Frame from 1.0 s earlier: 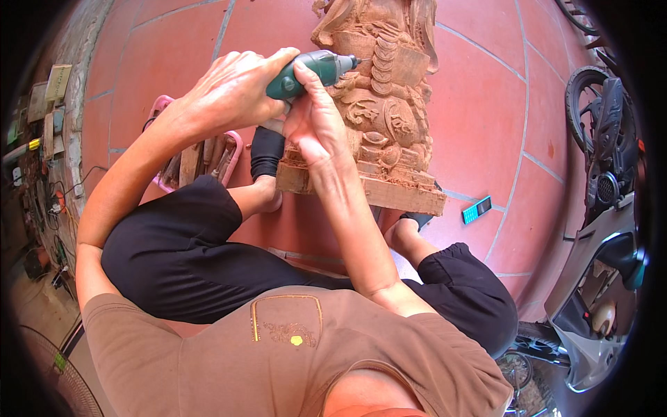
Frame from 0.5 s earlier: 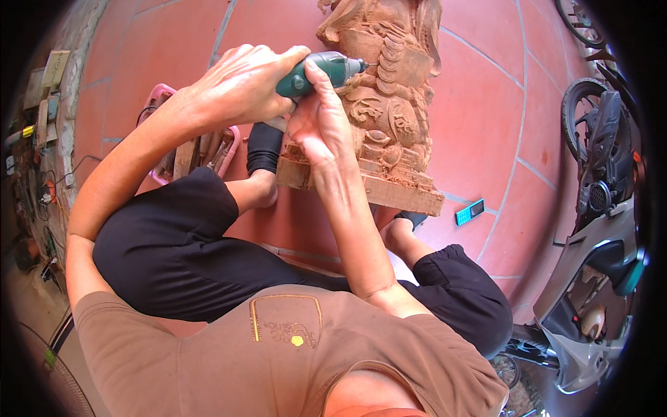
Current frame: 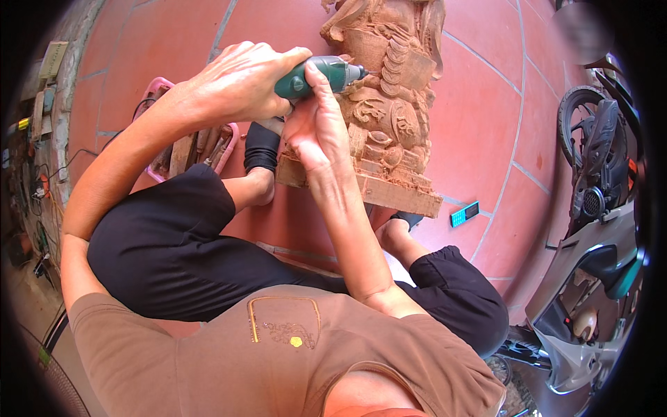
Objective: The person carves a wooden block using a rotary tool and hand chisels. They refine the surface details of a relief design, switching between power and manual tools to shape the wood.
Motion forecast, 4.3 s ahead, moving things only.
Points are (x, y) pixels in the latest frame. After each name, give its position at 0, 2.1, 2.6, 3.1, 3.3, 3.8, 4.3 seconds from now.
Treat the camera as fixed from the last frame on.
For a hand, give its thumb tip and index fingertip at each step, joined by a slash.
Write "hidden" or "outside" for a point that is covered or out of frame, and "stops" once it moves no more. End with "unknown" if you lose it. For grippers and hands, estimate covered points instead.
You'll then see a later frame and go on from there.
green rotary tool: (319, 77) (323, 71) (318, 66) (309, 55) (309, 55) (308, 56) (300, 58)
left hand: (275, 96)/(300, 55) (271, 95)/(306, 48) (265, 87)/(304, 41) (257, 76)/(302, 30) (261, 76)/(303, 31) (260, 80)/(302, 35) (253, 81)/(293, 37)
right hand: (314, 66)/(295, 60) (318, 60)/(296, 50) (315, 53)/(288, 44) (308, 44)/(277, 35) (308, 41)/(278, 33) (306, 44)/(282, 37) (297, 46)/(273, 40)

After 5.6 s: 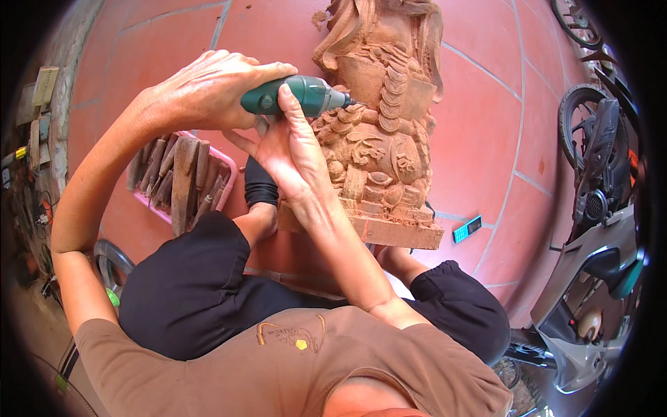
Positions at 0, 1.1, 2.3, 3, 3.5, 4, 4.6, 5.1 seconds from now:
green rotary tool: (295, 96) (277, 103) (265, 110) (266, 110) (258, 115) (260, 114) (255, 116) (271, 102)
left hand: (250, 112)/(288, 70) (234, 124)/(265, 81) (226, 131)/(252, 89) (229, 131)/(258, 88) (227, 139)/(251, 90) (227, 138)/(249, 93) (222, 143)/(248, 93) (239, 132)/(261, 82)
right hand: (288, 90)/(265, 76) (268, 97)/(246, 89) (254, 107)/(235, 100) (255, 106)/(239, 99) (248, 111)/(231, 105) (249, 110)/(235, 106) (244, 111)/(230, 106) (258, 99)/(245, 95)

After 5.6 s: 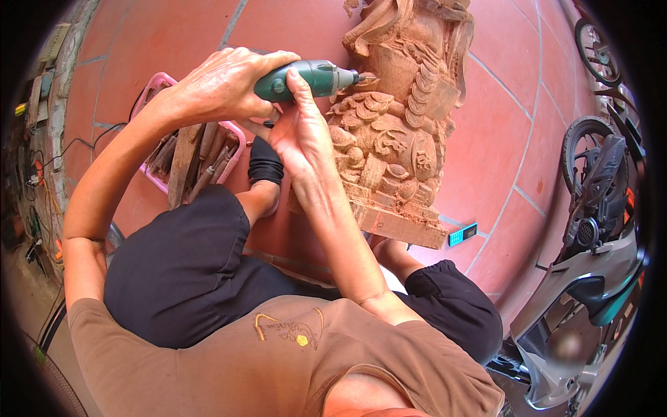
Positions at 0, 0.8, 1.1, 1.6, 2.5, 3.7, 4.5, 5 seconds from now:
green rotary tool: (305, 79) (287, 85) (284, 81) (298, 81) (293, 85) stops
left hand: (263, 110)/(293, 57) (247, 116)/(280, 62) (243, 109)/(275, 58) (257, 104)/(290, 56) (253, 110)/(285, 63) (247, 99)/(280, 56) (249, 94)/(280, 57) (248, 106)/(284, 59)
right hand: (296, 74)/(278, 69) (276, 80)/(258, 75) (273, 76)/(255, 73) (287, 73)/(269, 68) (281, 79)/(264, 73) (278, 70)/(259, 66) (280, 71)/(261, 66) (279, 76)/(259, 72)

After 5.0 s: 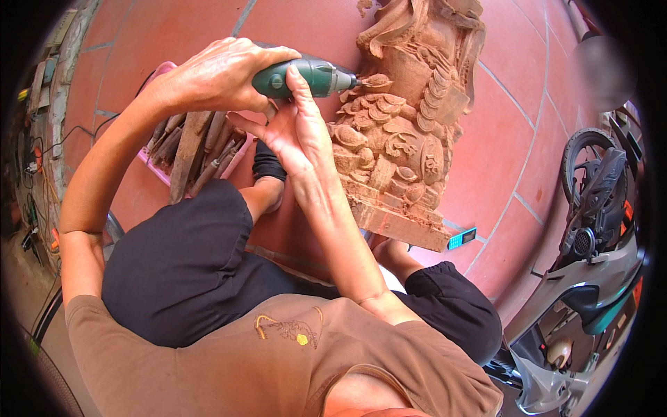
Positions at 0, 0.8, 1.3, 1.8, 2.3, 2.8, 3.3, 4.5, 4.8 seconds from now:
green rotary tool: (303, 78) (301, 73) (303, 80) (316, 79) (319, 79) (314, 83) (311, 87) stops
left hand: (261, 100)/(300, 55) (261, 89)/(294, 52) (257, 102)/(297, 54) (271, 100)/(310, 55) (275, 98)/(311, 54) (266, 105)/(307, 56) (262, 114)/(312, 59) stops
right hand: (294, 72)/(272, 66) (292, 66)/(272, 61) (293, 73)/(272, 66) (307, 71)/(286, 63) (309, 73)/(291, 64) (302, 77)/(282, 69) stops

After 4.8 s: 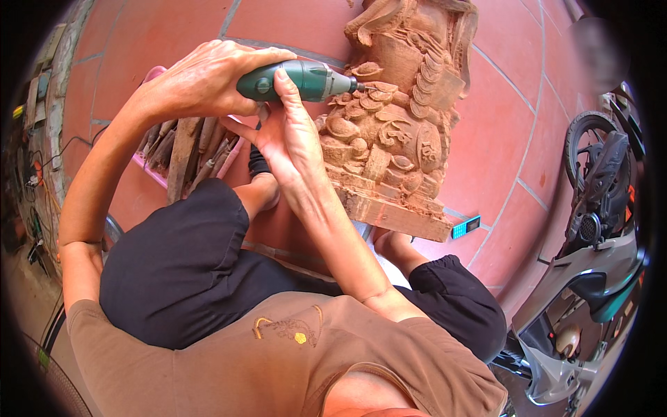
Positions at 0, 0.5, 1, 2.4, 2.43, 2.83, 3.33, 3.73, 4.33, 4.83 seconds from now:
green rotary tool: (296, 81) (295, 79) (286, 84) (288, 104) (288, 104) (289, 103) (279, 98) (288, 93) (278, 86) (291, 87)
left hand: (249, 112)/(297, 53) (247, 105)/(293, 51) (238, 117)/(276, 55) (244, 126)/(276, 75) (243, 125)/(276, 76) (247, 128)/(277, 77) (238, 123)/(268, 70) (242, 112)/(282, 65) (234, 106)/(273, 56) (249, 101)/(289, 57)
right hand: (283, 74)/(264, 65) (282, 71)/(263, 65) (269, 80)/(251, 72) (279, 100)/(262, 94) (280, 101)/(262, 95) (279, 100)/(264, 94) (271, 92)/(252, 86) (281, 85)/(261, 77) (271, 76)/(248, 69) (288, 77)/(263, 70)

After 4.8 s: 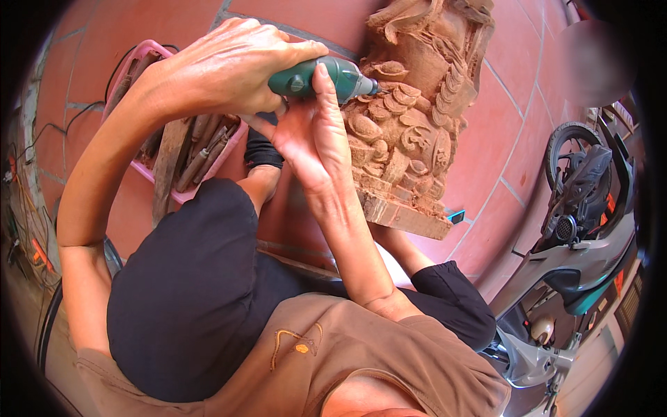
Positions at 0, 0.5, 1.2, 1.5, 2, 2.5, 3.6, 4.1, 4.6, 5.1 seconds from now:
green rotary tool: (322, 79) (312, 73) (313, 75) (320, 79) (309, 75) (317, 81) (313, 81) (309, 83) (327, 89) (321, 87)
left hand: (270, 89)/(324, 46) (256, 91)/(311, 41) (259, 89)/(310, 42) (265, 97)/(320, 45) (257, 95)/(312, 44) (264, 101)/(320, 47) (260, 99)/(314, 49) (248, 96)/(306, 50) (270, 104)/(333, 55) (264, 101)/(326, 54)
right hand: (325, 69)/(288, 55) (315, 60)/(278, 46) (315, 63)/(278, 49) (322, 67)/(282, 53) unknown

